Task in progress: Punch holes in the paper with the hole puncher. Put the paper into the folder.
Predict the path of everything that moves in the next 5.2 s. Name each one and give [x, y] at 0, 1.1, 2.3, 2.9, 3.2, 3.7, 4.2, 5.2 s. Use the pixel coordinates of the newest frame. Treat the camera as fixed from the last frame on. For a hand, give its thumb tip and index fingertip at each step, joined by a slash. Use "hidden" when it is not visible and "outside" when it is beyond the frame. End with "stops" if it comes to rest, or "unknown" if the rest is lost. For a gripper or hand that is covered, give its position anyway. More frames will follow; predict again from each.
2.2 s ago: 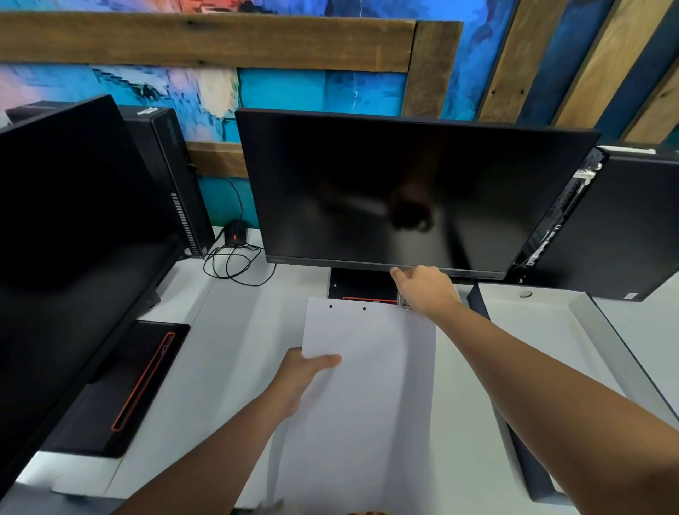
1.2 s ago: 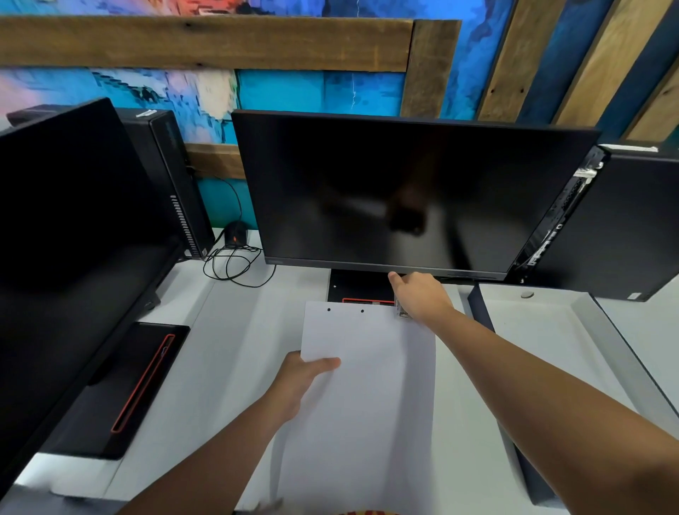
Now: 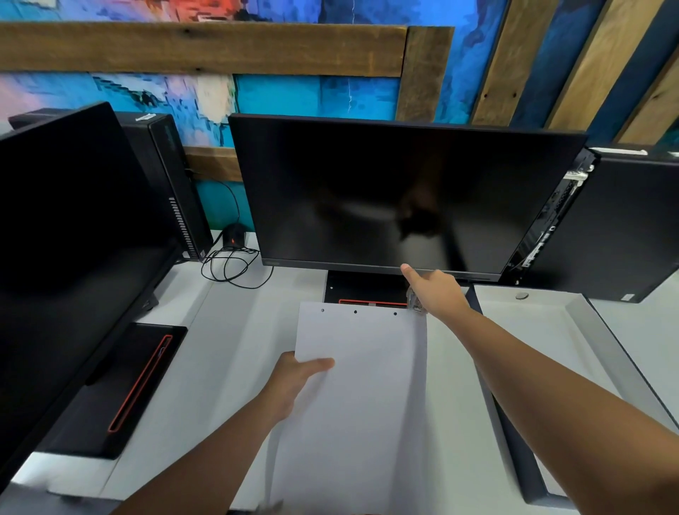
white sheet of paper: [354, 399] [364, 394] [361, 368] [358, 367] [358, 368] [361, 367] [361, 356] [362, 347]
small clear and metal hole puncher: [414, 301] [445, 375] hidden [446, 373] stops
left hand: [334, 362]/[332, 352] [343, 353]/[341, 344] [333, 337]/[330, 325] [329, 339]/[330, 327] [329, 343]/[330, 327] [329, 337]/[331, 323] [334, 335]/[330, 323] [337, 331]/[330, 319]
right hand: [406, 262]/[415, 294] [447, 366]/[450, 371] [397, 327]/[394, 323] [413, 313]/[409, 317] [404, 328]/[401, 317] [401, 324]/[402, 308] [400, 326]/[401, 316] [391, 347]/[391, 341]

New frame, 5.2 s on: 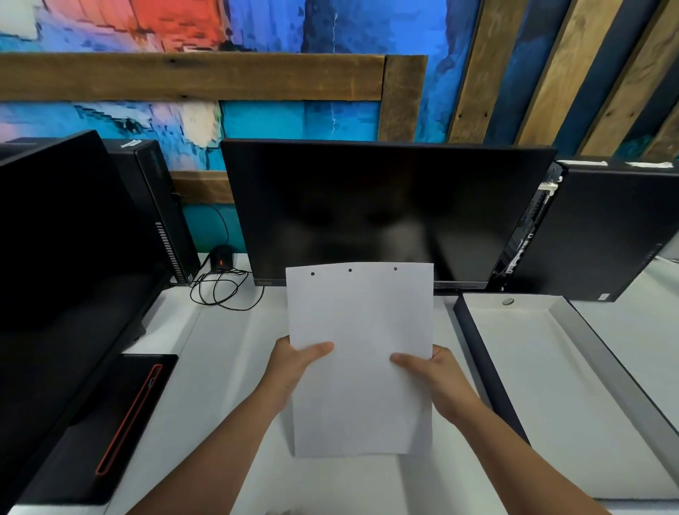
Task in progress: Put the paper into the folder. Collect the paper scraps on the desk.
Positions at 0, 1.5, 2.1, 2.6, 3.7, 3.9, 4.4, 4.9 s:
white sheet of paper: [362, 361] [544, 379] [571, 401] [569, 407] [566, 401] stops
left hand: [336, 347]/[328, 334] [500, 382]/[493, 358] [541, 415]/[524, 395] [568, 424]/[510, 379] [323, 387]/[326, 373] [310, 391]/[294, 365] [316, 397]/[299, 360] [311, 357]/[314, 342]
right hand: [391, 359]/[390, 353] [618, 381]/[588, 365] [643, 418]/[611, 385] [629, 422]/[613, 403] [424, 400]/[415, 385] [407, 409]/[403, 393] [406, 405]/[403, 404] [392, 371]/[387, 361]

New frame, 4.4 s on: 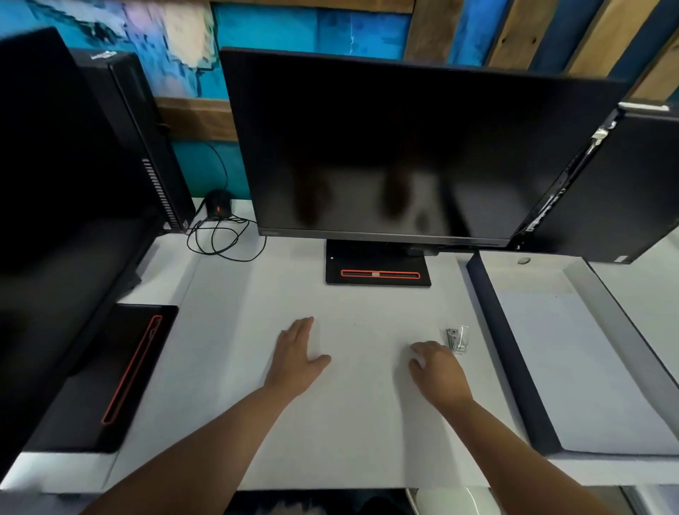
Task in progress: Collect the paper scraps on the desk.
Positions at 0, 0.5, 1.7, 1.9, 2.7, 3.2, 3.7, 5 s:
left hand: [326, 352]/[308, 314] [321, 313]/[323, 297] [321, 259]/[314, 262] [322, 264]/[319, 269] [356, 332]/[355, 334] [345, 335]/[343, 326] [357, 346]/[349, 314] [352, 352]/[359, 330]
right hand: [418, 362]/[414, 360] [405, 328]/[399, 319] [402, 330]/[393, 320] [402, 347]/[387, 328] [367, 302]/[368, 284] [367, 312]/[367, 295] [384, 330]/[375, 312] [393, 369]/[376, 350]

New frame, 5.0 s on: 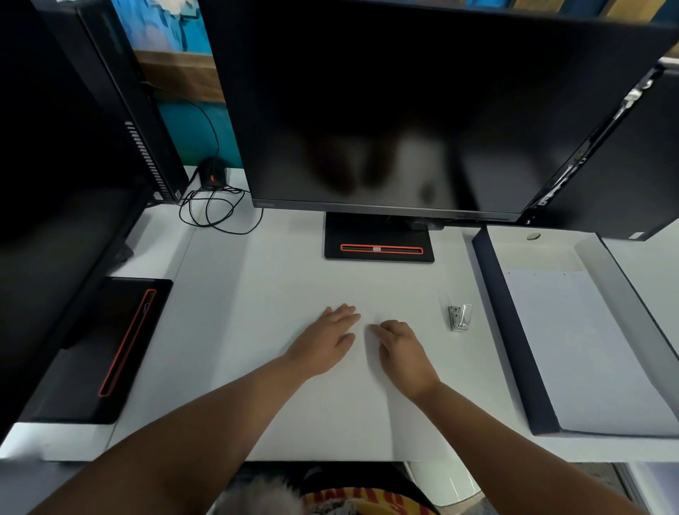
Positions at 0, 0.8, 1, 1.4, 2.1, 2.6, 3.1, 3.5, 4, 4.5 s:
left hand: [350, 329]/[357, 307] [320, 328]/[328, 308] [316, 327]/[321, 306] [329, 327]/[335, 301] [332, 336]/[324, 296] [328, 335]/[322, 293] [314, 326]/[310, 294] [309, 333]/[310, 295] stops
right hand: [391, 346]/[375, 327] [384, 322]/[373, 313] [387, 342]/[369, 321] [376, 319]/[356, 289] [350, 350]/[371, 313] [348, 364]/[373, 320] [344, 347]/[358, 308] [321, 356]/[320, 317] [331, 344]/[338, 304] [345, 343]/[352, 305]

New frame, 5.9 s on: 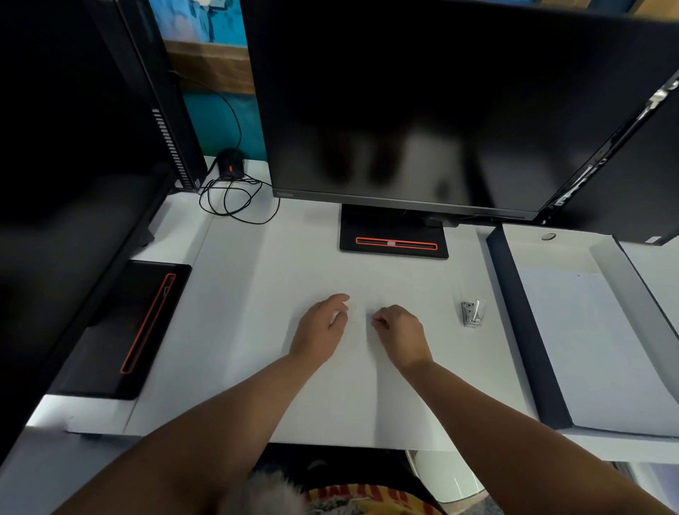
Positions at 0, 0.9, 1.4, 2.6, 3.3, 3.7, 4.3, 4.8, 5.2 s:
tiny white paper scraps: [373, 317] [338, 310] [338, 309] [290, 285] [311, 296] [311, 297] [315, 306] [328, 310] [330, 311]
left hand: [339, 313]/[347, 298] [337, 296]/[341, 300] [339, 294]/[348, 296] [301, 264]/[318, 265] [322, 276]/[338, 278] [322, 277]/[338, 279] [324, 287]/[341, 289] [335, 292]/[352, 295] [337, 294]/[352, 295]
right hand: [381, 321]/[377, 330] [355, 307]/[338, 311] [350, 307]/[335, 309] [317, 364]/[320, 326] [378, 319]/[375, 301] [376, 322]/[380, 326] [377, 307]/[373, 313] [350, 296]/[340, 300] [347, 304]/[329, 302]

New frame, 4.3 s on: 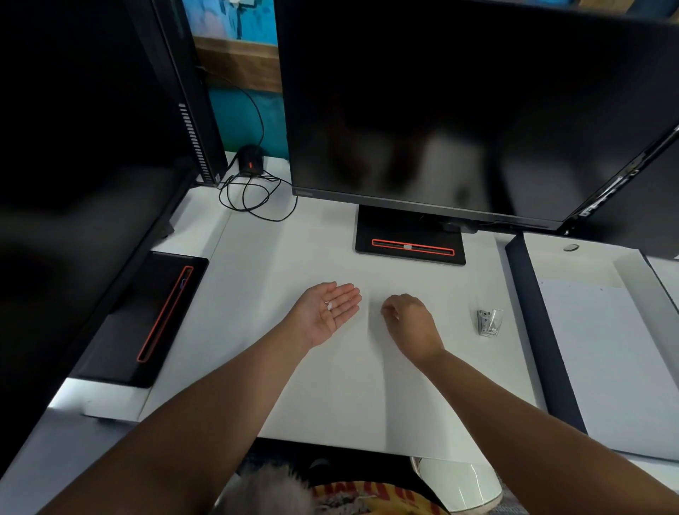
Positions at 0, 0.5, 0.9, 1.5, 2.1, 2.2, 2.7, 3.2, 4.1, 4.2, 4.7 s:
tiny white paper scraps: [329, 306] [343, 311] [345, 312] [344, 312] [331, 308] [328, 305] [311, 296] [315, 292] [328, 292] [328, 291] [318, 293]
left hand: [339, 288]/[356, 291] [350, 293]/[367, 297] [352, 295]/[367, 298] [352, 295]/[364, 298] [335, 292]/[352, 294] [331, 288]/[349, 290] [313, 279]/[330, 279] [318, 276]/[335, 276] [329, 277]/[343, 276] [329, 277]/[344, 276] [320, 277]/[336, 276]
right hand: [392, 311]/[387, 317] [365, 298]/[354, 301] [362, 306]/[344, 303] [359, 308]/[355, 307] [370, 284]/[366, 263] [362, 279]/[357, 255] [365, 267]/[347, 237] [361, 265]/[359, 273] [341, 279]/[331, 280] [342, 281]/[335, 282] [383, 268]/[370, 260]

